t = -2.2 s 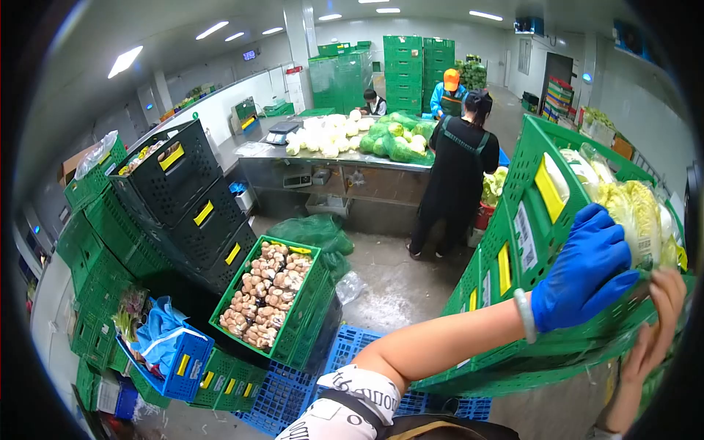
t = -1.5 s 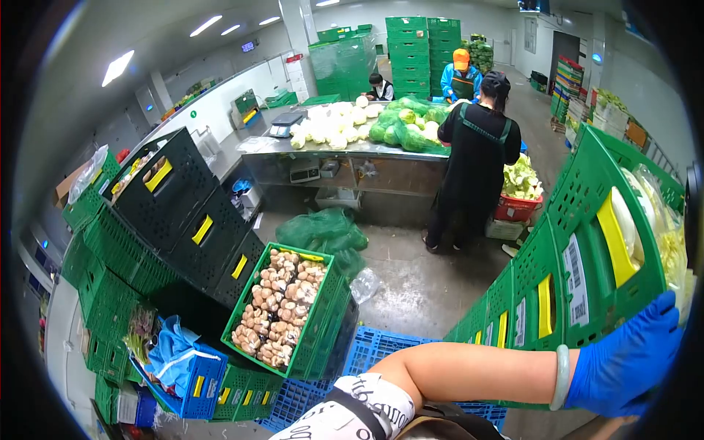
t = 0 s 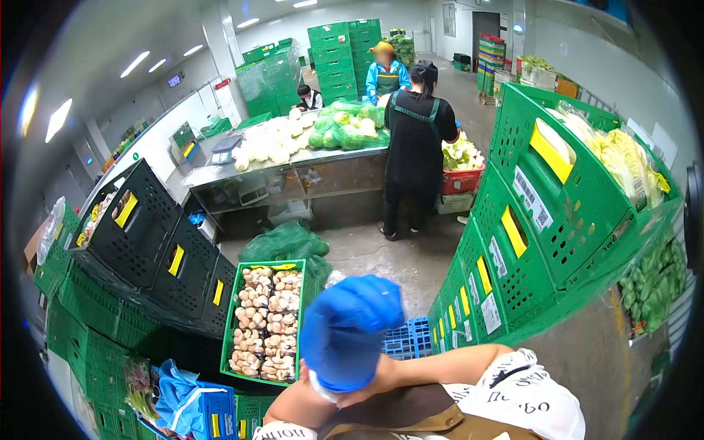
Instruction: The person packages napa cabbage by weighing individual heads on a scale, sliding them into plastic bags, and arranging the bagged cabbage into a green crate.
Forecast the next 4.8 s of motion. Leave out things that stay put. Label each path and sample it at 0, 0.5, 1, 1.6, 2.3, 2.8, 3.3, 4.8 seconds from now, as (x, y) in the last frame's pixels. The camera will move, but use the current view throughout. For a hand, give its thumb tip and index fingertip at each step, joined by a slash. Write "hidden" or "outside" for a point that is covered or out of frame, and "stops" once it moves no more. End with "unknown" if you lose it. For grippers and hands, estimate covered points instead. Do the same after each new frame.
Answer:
left hand: (308, 320)/(370, 333) (301, 390)/(288, 382) outside outside outside outside unknown
right hand: (335, 406)/(306, 370) outside (368, 418)/(367, 416) (357, 423)/(361, 419) outside outside outside unknown

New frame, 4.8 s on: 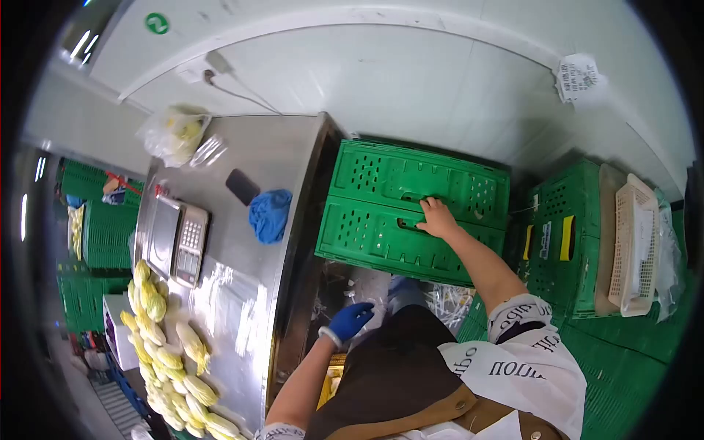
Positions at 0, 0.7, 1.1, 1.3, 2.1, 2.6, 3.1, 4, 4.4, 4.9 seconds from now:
green folding crate: (416, 211) (422, 195) (417, 216) (422, 197) (255, 220) stops
blue cloth: (269, 214) (269, 214) (269, 214) (269, 214) (262, 222) (246, 241) stops
translucent plastic sheet: hidden hidden hidden hidden (161, 334) (157, 342) (185, 316) (210, 322) stops
pale yellow napa cabbage: (191, 343) (191, 343) (191, 343) (191, 343) (191, 343) (191, 343) (191, 343) (189, 351) (211, 363) (227, 387)
broad cabbage leaf: hidden hidden hidden hidden hidden hidden hidden hidden (206, 399) outside
left hand: (372, 313)/(372, 304) (412, 261)/(407, 257) (400, 241)/(391, 236) (366, 218)/(350, 220) (259, 379)/(247, 379) (168, 348)/(161, 356) (207, 357)/(206, 350) (173, 369)/(175, 361) (205, 403)/(204, 392) outside
right hand: (420, 224)/(423, 203) (440, 211)/(438, 202) (433, 264)/(437, 265) (481, 245)/(485, 247) (242, 235)/(241, 219) (216, 362)/(210, 353) (178, 320)/(183, 313) (172, 365)/(171, 347) (190, 373)/(199, 368) (202, 390)/(218, 393)

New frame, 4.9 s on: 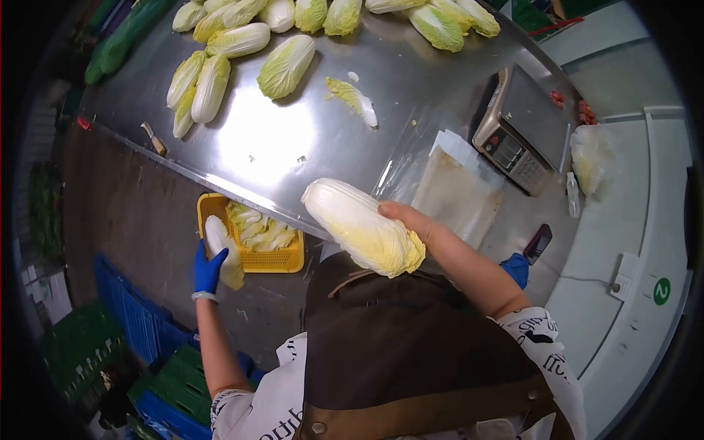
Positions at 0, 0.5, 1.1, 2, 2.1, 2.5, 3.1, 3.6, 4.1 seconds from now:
pale yellow napa cabbage: (363, 227) (310, 234) (267, 267) (496, 120) (528, 121) (532, 114) (535, 121) stops
yellow-tipped napa cabbage: (210, 88) (210, 88) (210, 88) (210, 88) (210, 88) (212, 83) (242, 133) (307, 166) (307, 166)
left hand: (222, 252)/(204, 239) (274, 227)/(305, 212) (221, 251)/(260, 224) (316, 140)/(317, 128) (313, 120)/(312, 111) (207, 104)/(184, 99) (248, 160)/(232, 155) (212, 36)/(195, 27) (211, 41)/(206, 30)
right hand: (377, 205)/(355, 215) (311, 243)/(309, 209) (331, 194)/(302, 179) (496, 135)/(514, 118) (524, 129)/(541, 118) (527, 129)/(544, 109) (445, 165)/(445, 142) (415, 156)/(411, 143) (396, 133)/(393, 123)

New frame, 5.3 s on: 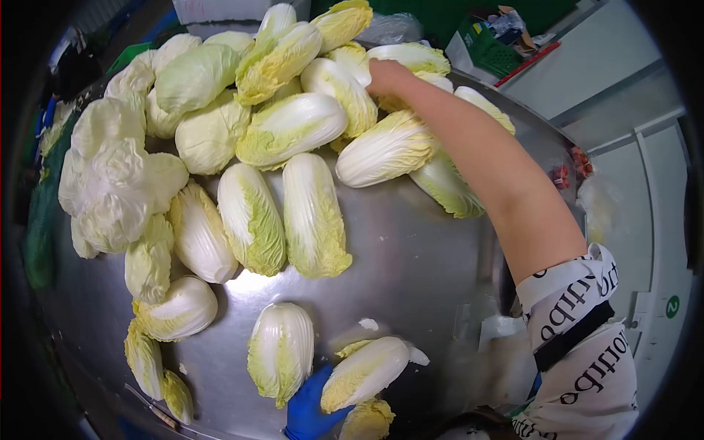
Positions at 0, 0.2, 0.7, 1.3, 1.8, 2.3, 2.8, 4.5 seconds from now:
translucent plastic sheet: (495, 374) (495, 374) (495, 374) (495, 374) (495, 374) (495, 374) (505, 379) (523, 432)
pale yellow napa cabbage: (571, 264) (571, 264) (571, 264) (571, 264) (583, 267) (552, 352) (533, 373) (534, 438)
green-tinged napa cabbage: (352, 62) (351, 62) (357, 67) (472, 316) (499, 429) (530, 385) (507, 382) hidden
left hand: (352, 404)/(329, 368) (353, 403)/(328, 368) (355, 403)/(328, 366) (356, 418)/(325, 388) outside/(485, 415) (533, 382)/(521, 371) (493, 386)/(488, 375) (507, 423)/(507, 417)
right hand: (365, 93)/(375, 70) (358, 97)/(374, 59) (362, 84)/(371, 58) (512, 321)/(473, 293) (575, 307)/(604, 278) (560, 374)/(565, 347) (537, 379)/(549, 360) outside/(534, 421)

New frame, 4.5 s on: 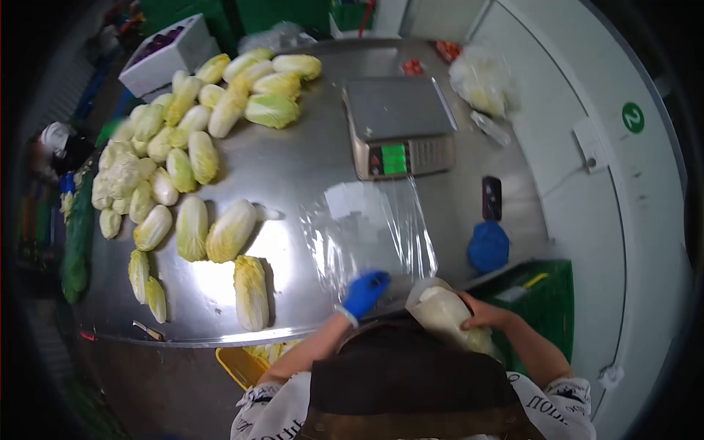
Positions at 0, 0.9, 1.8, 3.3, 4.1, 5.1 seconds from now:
translucent plastic sheet: (445, 313) (432, 309) (411, 290) (359, 335) (402, 293) (435, 189)
pale yellow napa cabbage: (453, 317) (433, 308) (415, 270) (367, 299) (372, 287) (350, 302)
green-tinged napa cabbage: hidden hidden (397, 281) (334, 302) (343, 296) (322, 318)
clear plastic bag: (363, 242) (374, 244) (387, 165) (350, 278) (365, 278) (343, 319)
left hand: (387, 286)/(388, 279) (376, 275)/(377, 271) (401, 225)/(372, 200) (318, 307)/(324, 306) (319, 315)/(327, 327) (309, 342)/(315, 349)
right hand: (459, 331)/(450, 294) (435, 305)/(426, 283) (413, 233)/(401, 227) (387, 296)/(392, 296) (433, 289)/(432, 277) (411, 283)/(410, 272)

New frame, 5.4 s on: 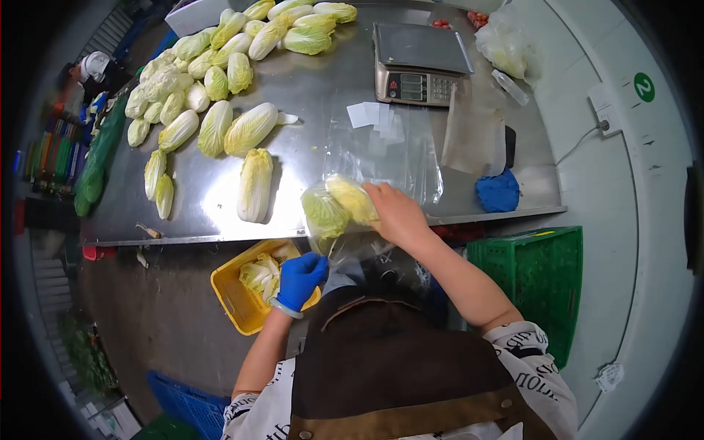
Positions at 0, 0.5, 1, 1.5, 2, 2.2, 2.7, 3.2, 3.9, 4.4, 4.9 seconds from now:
pale yellow napa cabbage: (352, 199) (362, 212) (361, 214) (360, 213) (363, 207) (363, 215) (361, 221) (367, 199) (550, 264) (535, 256) hidden
green-tinged napa cabbage: (324, 212) (333, 221) (333, 223) (333, 222) (337, 217) (334, 221) (330, 225) (337, 194) (557, 282) (541, 266) hidden
clear plastic bag: (343, 218) (352, 233) (354, 236) (354, 236) (350, 222) (350, 220) (347, 225) (345, 196) (551, 273) (533, 259) hidden
left hand: (325, 261)/(322, 272) (310, 281)/(316, 283) (325, 269)/(337, 271) (324, 272)/(332, 269) (334, 277)/(342, 256) (318, 249)/(325, 245) (308, 229)/(312, 235) (311, 185)/(322, 181) (533, 257)/(534, 246) (426, 210)/(430, 212) (268, 187)/(235, 170)
right hand: (377, 216)/(375, 191) (415, 252)/(413, 238) (349, 305)/(348, 299) (379, 305)/(383, 297) (403, 255)/(393, 236) (395, 231)/(390, 239) (387, 220)/(393, 217) (374, 209)/(376, 184) (550, 288)/(546, 277) (533, 265)/(532, 272) (437, 137)/(450, 123)

